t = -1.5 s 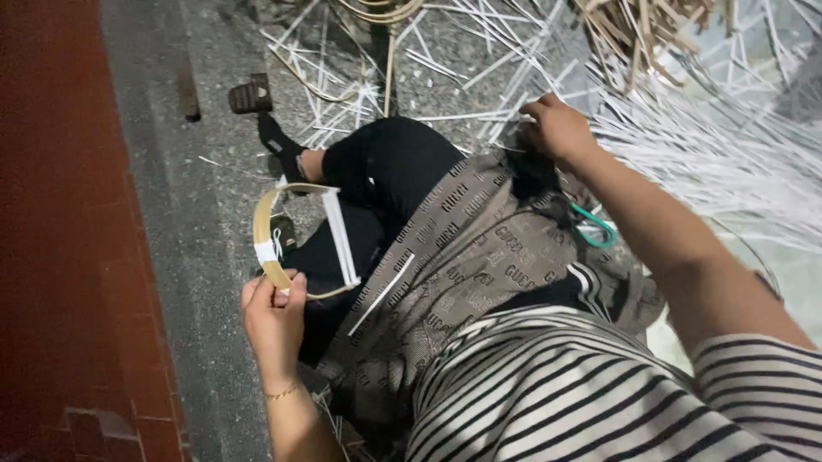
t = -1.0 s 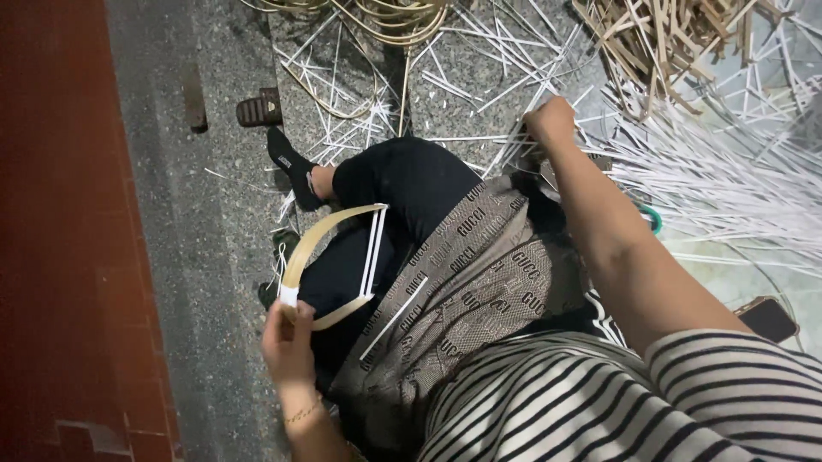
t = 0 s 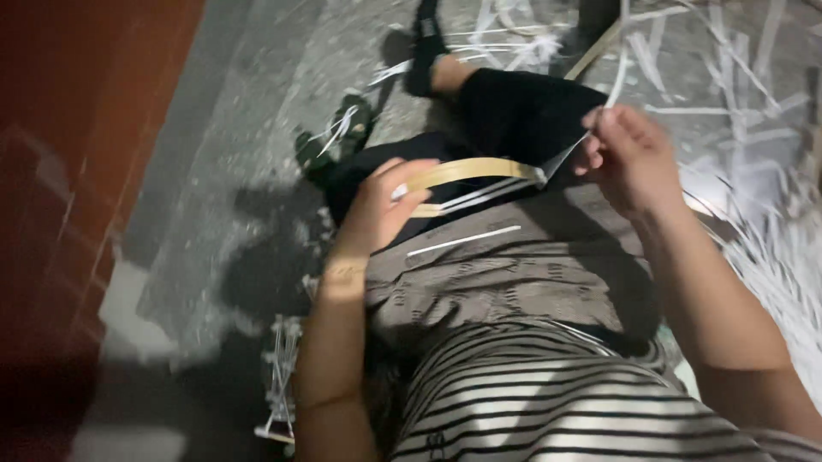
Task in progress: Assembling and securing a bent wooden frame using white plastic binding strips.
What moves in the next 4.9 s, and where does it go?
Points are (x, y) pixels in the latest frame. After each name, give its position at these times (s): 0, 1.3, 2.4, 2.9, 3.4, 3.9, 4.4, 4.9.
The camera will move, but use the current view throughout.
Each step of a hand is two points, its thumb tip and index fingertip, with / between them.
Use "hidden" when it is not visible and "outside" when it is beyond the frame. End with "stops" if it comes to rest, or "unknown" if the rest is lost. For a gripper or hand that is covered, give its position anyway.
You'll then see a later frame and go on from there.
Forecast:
bent wooden frame with white crossbars: (443, 173) (453, 179) (453, 187) (465, 202) (464, 193) (451, 202) (456, 194) (458, 198)
white plastic binding strip: (614, 92) (495, 266) (448, 196) (453, 147) (455, 204) (479, 124) (454, 204) (457, 134)
left hand: (427, 197)/(435, 164) (444, 195)/(442, 169) (447, 196)/(451, 179) (458, 218)/(454, 189) (453, 206)/(454, 189) (457, 213)/(454, 194) (449, 205)/(450, 185) (452, 214)/(446, 191)
right hand: (607, 118)/(589, 128) (467, 223)/(466, 220) (464, 225)/(449, 223) (453, 168)/(466, 178) (478, 239)/(457, 237) (466, 183)/(469, 177) (482, 205)/(472, 195) (458, 173)/(464, 176)

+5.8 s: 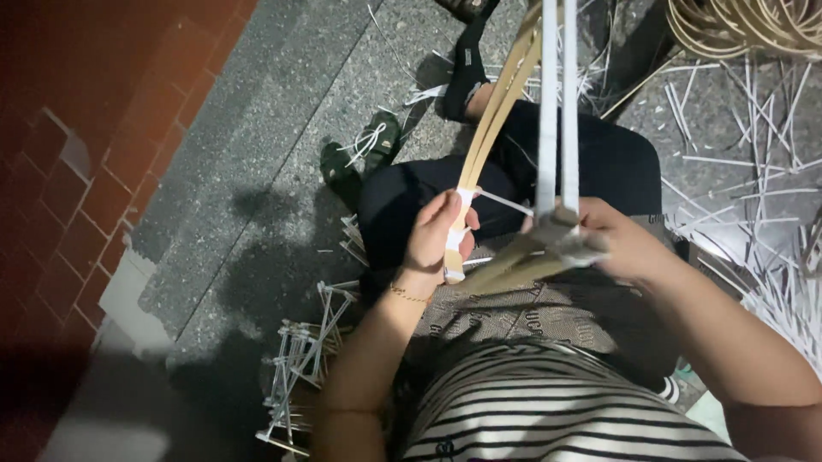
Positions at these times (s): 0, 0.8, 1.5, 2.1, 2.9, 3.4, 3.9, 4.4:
bent wooden frame with white crossbars: (473, 173) (497, 214) (500, 209) (504, 209) (496, 188) (487, 194) (492, 210) (493, 206)
white plastic binding strip: (501, 201) (517, 183) (517, 178) (514, 188) (492, 200) (494, 200) stops
left hand: (456, 197)/(475, 200) (481, 203)/(502, 213) (486, 198)/(506, 208) (486, 200)/(505, 210) (475, 195)/(494, 198) (468, 198)/(491, 200) (476, 195)/(497, 209) (479, 197)/(502, 205)
right hand: (562, 227)/(543, 238) (516, 194)/(516, 187) (508, 192)/(512, 179) (510, 209)/(510, 198) (498, 228)/(492, 206) (504, 217)/(532, 181) (508, 209)/(506, 196) (505, 215)/(502, 197)

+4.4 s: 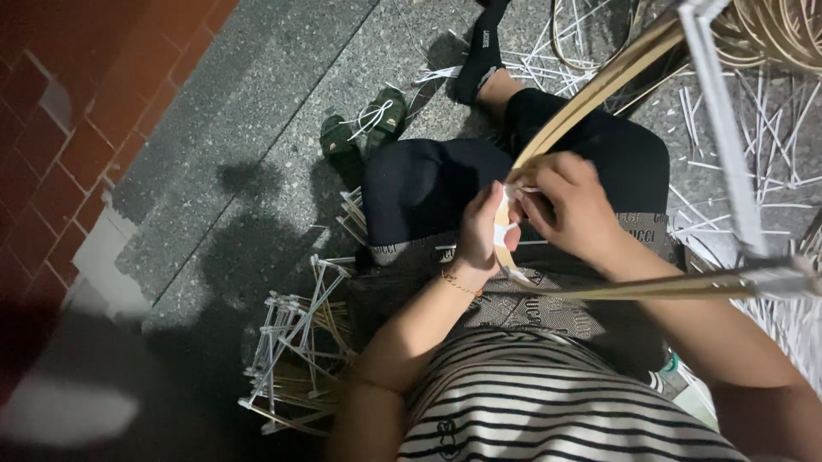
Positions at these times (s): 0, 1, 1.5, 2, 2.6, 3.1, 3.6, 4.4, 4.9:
bent wooden frame with white crossbars: (506, 195) (518, 191) (531, 195) (521, 173) (559, 192) (576, 211) (542, 202) (529, 237) (308, 227)
green-handled scissors: hidden hidden (748, 325) (748, 325) (745, 322) (630, 266) (749, 229) (731, 254) (731, 254)
white plastic binding strip: (516, 190) (528, 230) (544, 205) (553, 229) (576, 232) (585, 190) hidden hidden hidden
left hand: (493, 184)/(515, 194) (502, 184)/(524, 196) (522, 188)/(543, 194) (521, 177)/(529, 189) (559, 170)/(574, 175) (572, 180)/(581, 186) (532, 171)/(537, 157) (498, 156)/(481, 153) (229, 189)/(233, 192)
right hand: (522, 202)/(522, 183) (561, 291)/(561, 266) (539, 261)/(536, 245) (585, 278)/(576, 270) (708, 336)/(741, 314) (609, 303)/(644, 260) (706, 246)/(734, 223) (658, 183)/(655, 161) (629, 163)/(623, 152)

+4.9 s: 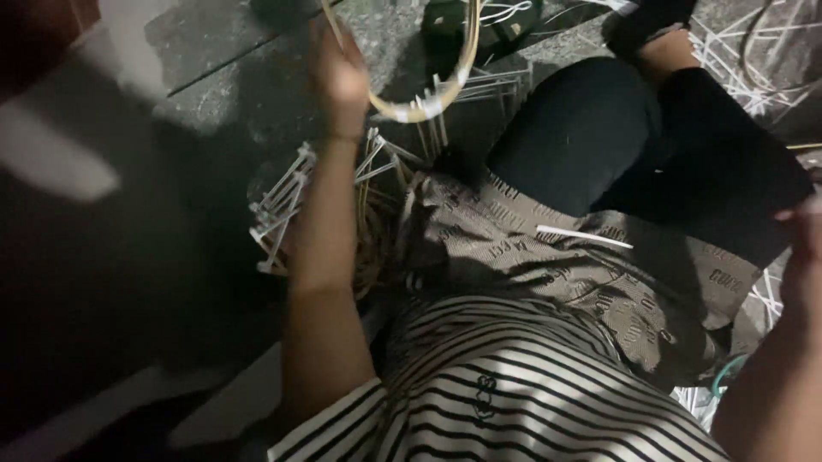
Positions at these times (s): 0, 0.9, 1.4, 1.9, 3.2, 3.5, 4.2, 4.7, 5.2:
left hand: (345, 26)/(346, 31) (438, 83)/(416, 83) (431, 89)/(408, 82) outside (605, 189)/(618, 188) (606, 196)/(618, 189) (600, 191)/(613, 186) (602, 199)/(616, 185) (603, 203)/(618, 180)
right hand: (795, 222)/(795, 206) outside outside outside (749, 278)/(773, 262) (753, 273)/(782, 254) (742, 260)/(745, 248) (740, 259)/(747, 244) (748, 259)/(757, 239)

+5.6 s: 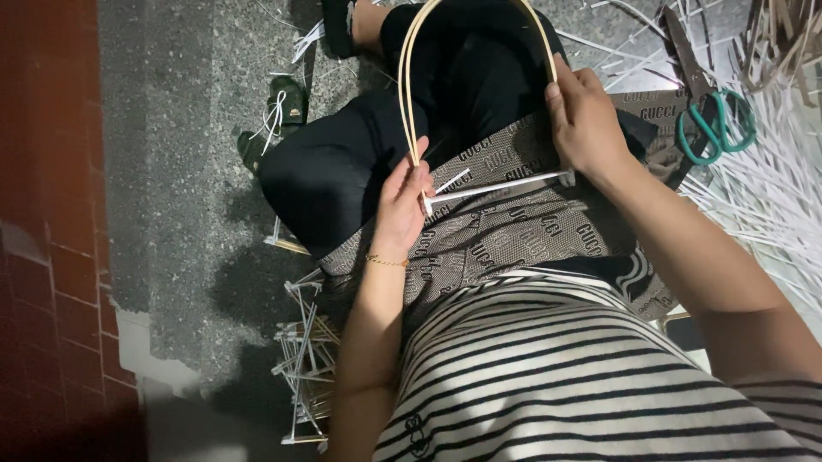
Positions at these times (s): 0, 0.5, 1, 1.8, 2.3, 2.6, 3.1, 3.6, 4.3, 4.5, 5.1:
bent wooden frame with white crossbars: (485, 90) (485, 86) (486, 79) (472, 44) (445, 12) (459, 23) (434, 24) (416, 66) (423, 129) (418, 127) (389, 127)
left hand: (421, 168)/(425, 143) (422, 168)/(425, 142) (424, 171)/(426, 140) (398, 161)/(392, 111) (365, 166)/(363, 135) (364, 162)/(367, 140) (359, 159)/(362, 145) (366, 174)/(362, 165) (363, 181)/(354, 160) (336, 145)/(357, 153) (323, 137)/(347, 150)
right hand: (550, 87)/(551, 55) (553, 88)/(551, 56) (555, 86)/(555, 51) (564, 66)/(560, 80) (570, 32)/(564, 52) (588, 30)/(580, 57) (549, 53)/(522, 15) (476, 101)/(468, 85) (482, 135)/(469, 110) (479, 132)/(468, 105) (408, 118)/(416, 112)

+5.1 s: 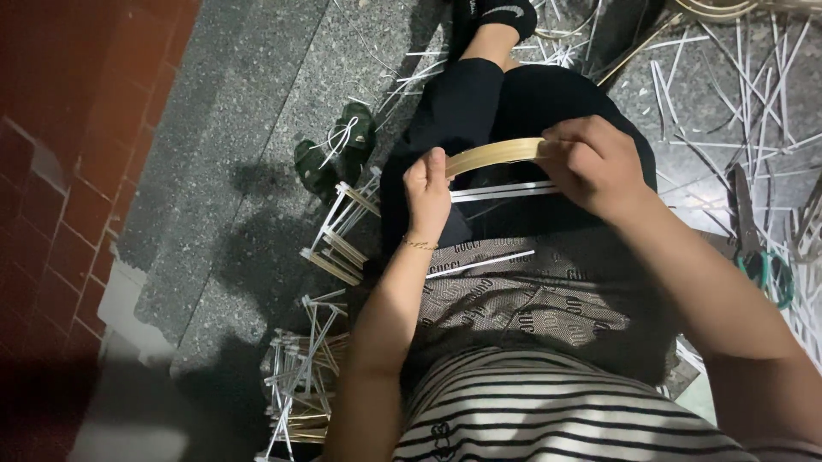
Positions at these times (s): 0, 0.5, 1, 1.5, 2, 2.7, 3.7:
bent wooden frame with white crossbars: (498, 160) (506, 158) (532, 145) stops
green-handled scissors: (753, 246) (753, 246) (753, 246) (753, 246) (753, 246) (807, 254) (691, 320)
white plastic binding strip: hidden hidden hidden hidden (667, 291) (499, 190) (503, 184)
left hand: (439, 151)/(451, 169) (494, 161)/(505, 136) (499, 160)/(500, 130) (611, 243)/(624, 227) (638, 298)/(646, 295) (548, 213)/(554, 212) (582, 213)/(587, 214)
right hand: (536, 156)/(555, 152) (549, 165)/(554, 151) outside outside (700, 291)/(707, 272) (789, 269)/outside (658, 317)/(676, 287)

